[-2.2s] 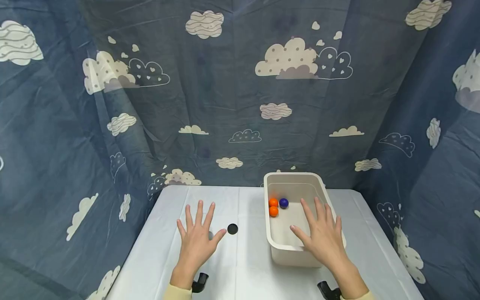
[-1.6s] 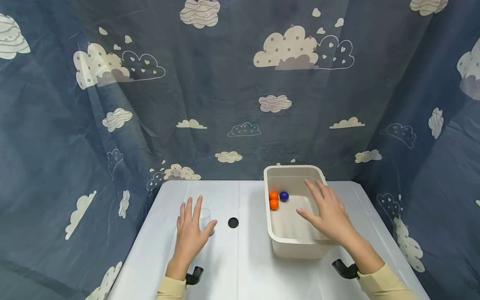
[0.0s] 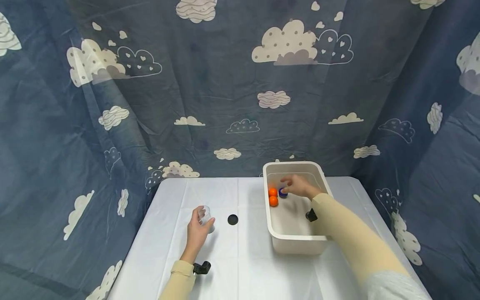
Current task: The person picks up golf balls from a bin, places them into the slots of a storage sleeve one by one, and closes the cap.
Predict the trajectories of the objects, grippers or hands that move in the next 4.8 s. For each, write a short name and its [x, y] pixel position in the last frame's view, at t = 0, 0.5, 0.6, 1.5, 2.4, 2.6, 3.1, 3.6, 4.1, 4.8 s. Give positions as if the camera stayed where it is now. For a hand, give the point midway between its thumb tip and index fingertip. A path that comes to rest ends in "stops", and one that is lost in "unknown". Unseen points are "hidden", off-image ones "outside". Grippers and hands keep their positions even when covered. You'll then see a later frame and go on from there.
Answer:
clear plastic storage sleeve: [207, 219] [208, 220] [207, 219] [207, 212] [211, 210] [212, 209] [212, 209] [216, 213] [221, 213] [222, 213]
blue golf ball: [283, 193] [283, 192] [282, 192] [280, 192] [280, 177] [278, 176] [263, 176] [240, 195] [231, 201] [213, 223]
left hand: [216, 211] [217, 212] [217, 212] [218, 207] [221, 206] [221, 206] [222, 205] [226, 209] [230, 212] [231, 211]
right hand: [288, 186] [286, 191] [286, 192] [286, 193] [285, 179] [284, 179] [270, 180] [248, 196] [237, 202] [243, 197]

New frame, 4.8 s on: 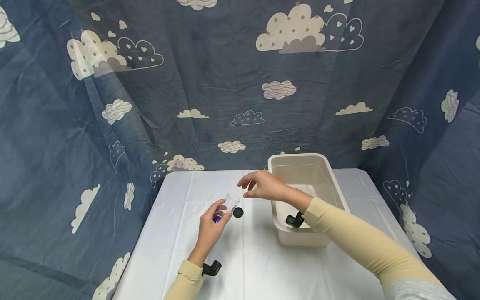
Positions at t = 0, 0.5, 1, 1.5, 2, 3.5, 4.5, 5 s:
orange golf ball: [278, 185] [278, 185] [278, 185] [278, 185] [278, 185] [285, 185] [289, 175] [275, 178]
right hand: [248, 191] [255, 183] [272, 172] [285, 177] [282, 183] [290, 187] [293, 176] [279, 179]

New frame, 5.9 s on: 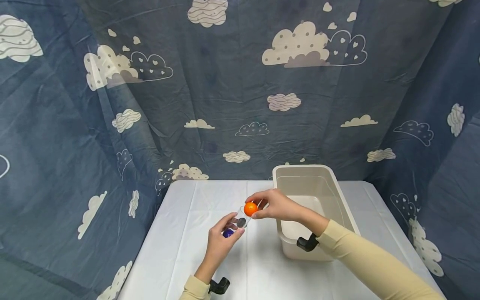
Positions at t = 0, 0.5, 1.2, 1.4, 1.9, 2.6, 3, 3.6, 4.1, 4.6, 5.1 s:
orange golf ball: [251, 208] [236, 228] [235, 229] [235, 229] [235, 230] [233, 229] [232, 229] [231, 230] [234, 230] stops
orange golf ball: [289, 237] [289, 237] [289, 237] [289, 237] [289, 237] [289, 237] [288, 237] [289, 226] [291, 211] [288, 204] [274, 206]
right hand: [256, 210] [257, 209] [280, 195] [288, 199] [296, 220] [296, 236] [299, 240] [296, 226] [298, 211] [294, 204] [280, 207]

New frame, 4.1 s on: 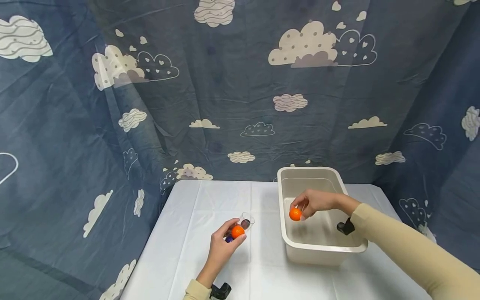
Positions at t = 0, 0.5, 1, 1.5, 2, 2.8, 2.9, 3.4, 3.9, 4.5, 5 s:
clear plastic storage sleeve: [240, 228] [242, 229] [244, 230] [245, 230] [241, 231] [224, 229] [221, 229] [216, 228] [215, 228] [215, 229] [211, 231]
blue golf ball: [229, 238] [232, 239] [233, 240] [233, 240] [229, 242] [214, 240] [211, 240] [207, 240] [207, 240] [206, 241] [202, 243]
orange golf ball: [238, 232] [240, 233] [241, 233] [242, 234] [237, 236] [222, 233] [219, 233] [214, 232] [213, 233] [213, 233] [209, 236]
orange golf ball: [295, 214] [293, 206] [278, 208] [260, 216] [244, 227] [228, 223] [226, 223] [220, 222] [219, 222] [218, 222] [214, 225]
left hand: [249, 227] [252, 228] [254, 228] [254, 228] [250, 230] [234, 227] [232, 226] [226, 226] [225, 226] [225, 226] [222, 228]
right hand: [303, 214] [299, 207] [285, 210] [268, 217] [258, 214] [250, 212] [250, 214] [247, 223] [253, 222] [249, 223] [250, 226]

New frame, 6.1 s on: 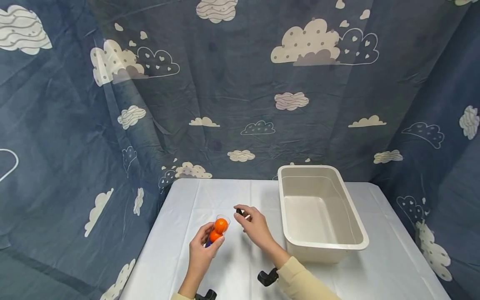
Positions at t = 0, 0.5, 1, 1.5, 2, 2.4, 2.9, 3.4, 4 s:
clear plastic storage sleeve: [217, 232] [221, 230] [226, 226] [225, 226] [227, 228] [229, 228] [225, 213] [223, 217] [222, 220]
black round cap: [241, 212] [237, 209] [236, 211] [233, 211] [233, 211] [234, 210] [226, 199] [222, 204] [221, 210]
blue golf ball: [209, 243] [213, 240] [218, 237] [218, 236] [220, 237] [223, 236] hidden hidden hidden
orange golf ball: [215, 236] [219, 234] [225, 230] [224, 230] [226, 230] [229, 229] [225, 217] [224, 219] [223, 223]
orange golf ball: [221, 225] [225, 223] [228, 220] [228, 221] [229, 221] [232, 220] [225, 209] [223, 213] [222, 218]
left hand: [228, 228] [231, 226] [237, 223] [237, 222] [238, 223] [240, 222] [235, 207] [233, 211] [232, 216]
right hand: [241, 209] [243, 211] [240, 211] [239, 211] [240, 213] [242, 213] [252, 209] [262, 211] [267, 212]

